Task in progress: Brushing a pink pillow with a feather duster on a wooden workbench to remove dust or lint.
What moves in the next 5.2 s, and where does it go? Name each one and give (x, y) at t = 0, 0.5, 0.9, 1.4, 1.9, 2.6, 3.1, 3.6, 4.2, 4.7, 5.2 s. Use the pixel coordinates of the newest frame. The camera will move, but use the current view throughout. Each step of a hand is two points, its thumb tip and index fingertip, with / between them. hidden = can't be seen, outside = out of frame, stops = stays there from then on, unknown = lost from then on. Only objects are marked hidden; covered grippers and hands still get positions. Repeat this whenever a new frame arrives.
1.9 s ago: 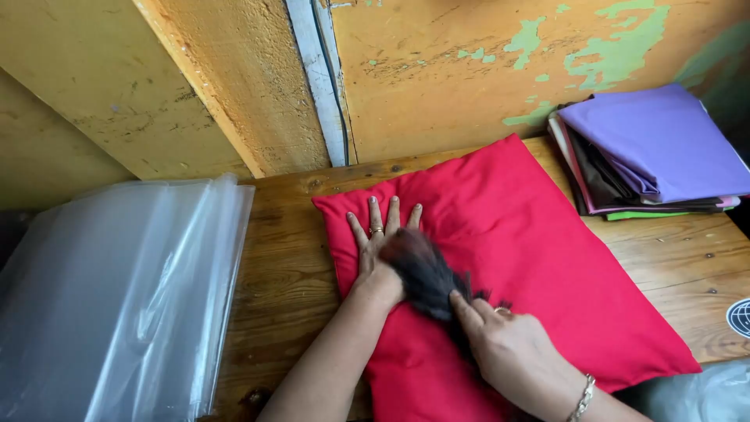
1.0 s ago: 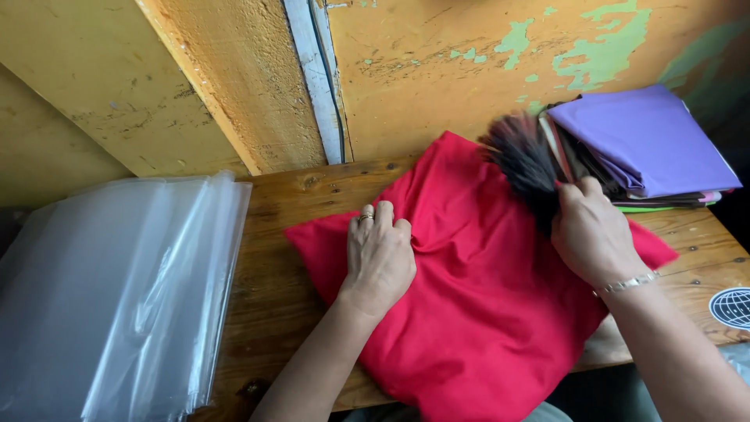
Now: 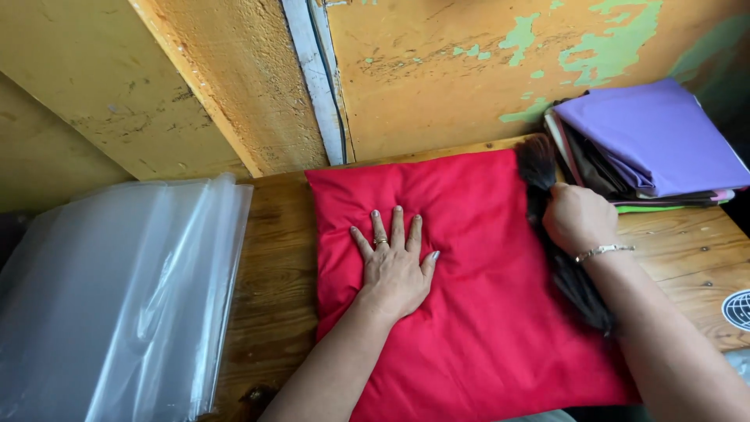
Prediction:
black feather duster: (548, 234) (537, 255) (476, 280) (586, 269) (514, 242) (538, 236) (566, 301) (540, 199) (454, 298) (544, 233) (440, 258)
left hand: (436, 254)/(416, 219) (436, 254)/(415, 217) (435, 253)/(412, 216) (438, 253)/(414, 216) (434, 258)/(414, 220) (437, 257)/(415, 219) (417, 246)/(406, 242) (408, 232)/(404, 241) (438, 221)/(412, 191) (425, 240)/(405, 208) (417, 251)/(403, 217)
right hand: (554, 201)/(555, 205) (546, 236)/(546, 231) (493, 291)/(484, 249) (584, 244)/(596, 245) (524, 222)/(518, 217) (545, 211)/(543, 212) (569, 315)/(565, 309) (561, 205)/(560, 198) (448, 254)/(450, 249) (553, 203)/(553, 210) (448, 233)/(438, 220)

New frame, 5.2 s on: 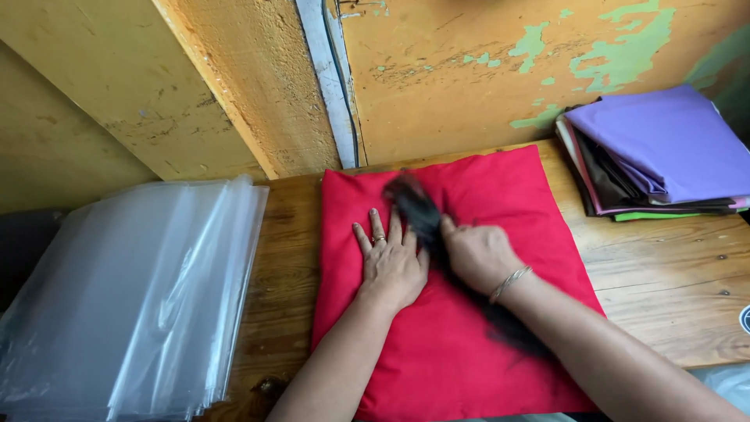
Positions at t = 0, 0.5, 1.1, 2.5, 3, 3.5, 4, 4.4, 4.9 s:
black feather duster: (448, 260) (467, 265) (514, 244) (526, 282) (551, 244) (443, 274) (460, 267) (539, 242) (571, 307)
left hand: (424, 252)/(411, 219) (434, 249)/(414, 214) (434, 248)/(415, 215) (433, 249)/(414, 215) (433, 249)/(414, 216) (397, 236)/(376, 192) (399, 234)/(382, 192) (421, 236)/(405, 205) (410, 246)/(382, 233)
right hand: (456, 236)/(446, 223) (473, 238)/(468, 210) (514, 205)/(517, 181) (531, 254)/(526, 219) (558, 210)/(558, 207) (439, 247)/(429, 231) (463, 237)/(449, 210) (544, 219)/(545, 220) (567, 285)/(563, 276)

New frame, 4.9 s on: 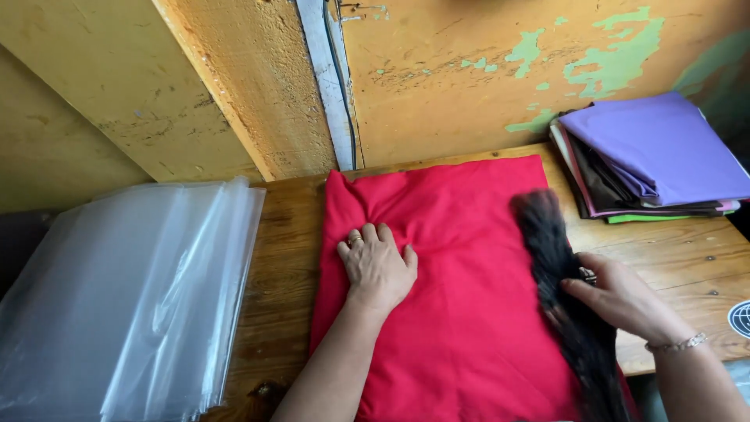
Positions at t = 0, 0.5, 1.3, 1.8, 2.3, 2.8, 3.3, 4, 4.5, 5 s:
pink pillow: (457, 287) (457, 268) (458, 266) (463, 265) (460, 267) (461, 268) (454, 280) (440, 284) (440, 269) (442, 262)
black feather duster: (568, 305) (529, 176) (533, 256) (457, 290) (533, 266) (597, 252) (570, 287) (482, 225) (545, 239) (431, 283)
left hand: (410, 245)/(382, 233) (400, 249)/(394, 252) (428, 243)/(406, 210) (418, 259)/(402, 238) (430, 249)/(409, 213) (427, 246)/(409, 214) (410, 251)/(404, 253) (440, 232)/(409, 202) (446, 251)/(418, 217) (407, 251)/(381, 204)
right hand: (565, 284)/(560, 275) (536, 179)/(549, 173) (540, 229)/(538, 218) (468, 290)/(455, 259) (537, 232)/(535, 233) (603, 234)/(607, 217) (566, 272)/(572, 270) (491, 223)/(489, 209) (547, 213)/(547, 206) (428, 272)/(413, 250)

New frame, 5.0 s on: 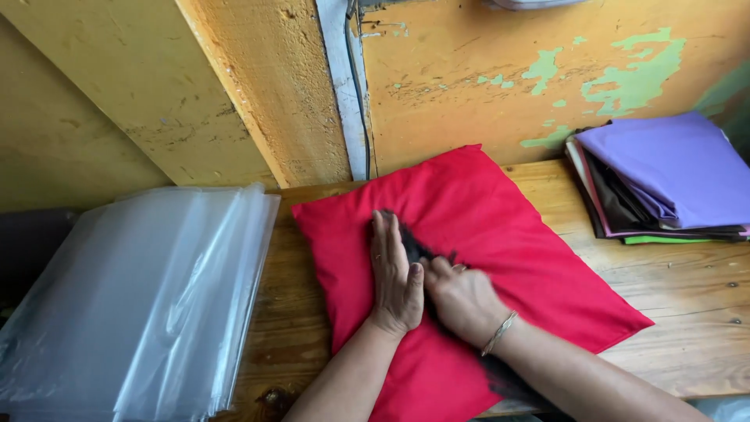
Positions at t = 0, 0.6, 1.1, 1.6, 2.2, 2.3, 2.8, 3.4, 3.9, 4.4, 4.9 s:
pink pillow: (451, 279) (445, 279) (447, 281) (449, 282) (452, 277) (450, 278) (449, 276) (445, 279) (456, 285) (470, 305) (475, 300)
black feather duster: (439, 299) (445, 298) (519, 224) (492, 256) (455, 300) (489, 280) (457, 302) (571, 289) (560, 228) (592, 240) (497, 287)
left hand: (417, 267)/(392, 218) (425, 272)/(391, 217) (432, 275)/(398, 218) (430, 274)/(401, 219) (427, 268)/(396, 219) (426, 267)/(398, 219) (427, 265)/(398, 219) (442, 266)/(418, 234) (399, 243)/(399, 258) (420, 272)/(390, 226) (424, 296)/(387, 257)
right hand: (436, 287)/(422, 265) (424, 267)/(418, 253) (514, 196)/(518, 195) (497, 230)/(489, 217) (460, 294)/(443, 270) (492, 259)/(483, 240) (467, 308)/(448, 277) (565, 259)/(577, 265) (566, 239)/(574, 220) (623, 297)/(622, 284) (558, 336)/(543, 297)

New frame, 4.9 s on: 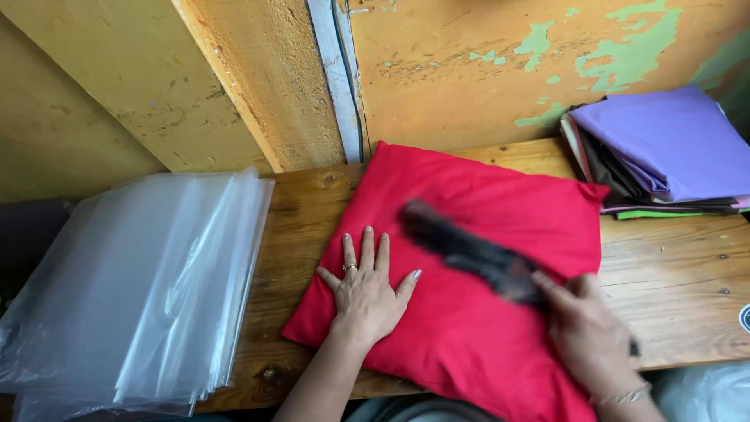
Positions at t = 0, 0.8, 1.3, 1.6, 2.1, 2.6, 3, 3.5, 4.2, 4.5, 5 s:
pink pillow: (469, 275) (467, 274) (477, 280) (484, 279) (495, 231) (511, 219) (472, 255) (486, 263) (491, 252) (494, 255) (480, 268)
black feather duster: (492, 264) (599, 209) (587, 218) (606, 190) (626, 130) (727, 166) (610, 201) (571, 146) (440, 258) (560, 186) (510, 195)
left hand: (419, 272)/(383, 235) (426, 285)/(396, 249) (429, 292)/(400, 260) (411, 226)/(357, 194) (402, 191)/(397, 167) (330, 151)/(347, 195) (380, 240)/(371, 220) (414, 194)/(409, 171) (488, 283)/(496, 251) (477, 304)/(482, 261) (462, 318)/(470, 273)
right hand: (552, 310)/(537, 273) (639, 257)/(632, 245) (629, 267)/(619, 243) (598, 231)/(611, 254) (611, 177)/(615, 166) (694, 225)/(677, 207) (638, 241)/(628, 240) (567, 201)/(572, 181) (498, 275)/(472, 250) (598, 208)/(583, 194) (552, 215)/(537, 198)

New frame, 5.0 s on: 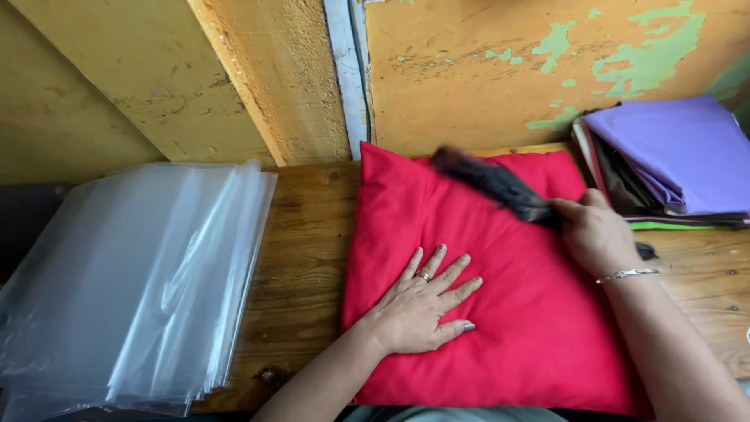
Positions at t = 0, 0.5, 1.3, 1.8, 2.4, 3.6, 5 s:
pink pillow: (492, 275) (480, 270) (477, 273) (481, 271) (485, 273) (483, 273) (473, 271)
black feather duster: (521, 199) (430, 236) (548, 206) (508, 234) (461, 247) (456, 272) (534, 201)
left hand: (472, 327)/(481, 280) (472, 327)/(480, 280) (467, 318)/(472, 274) (467, 264)/(446, 224) (463, 275)/(443, 242) (453, 287)/(450, 247) (475, 262)/(434, 217)
right hand: (565, 222)/(549, 203) (476, 242)/(459, 228) (585, 238)/(571, 220) (556, 276)/(556, 278) (508, 292)/(498, 286) (502, 342)/(486, 294) (556, 227)/(553, 223)

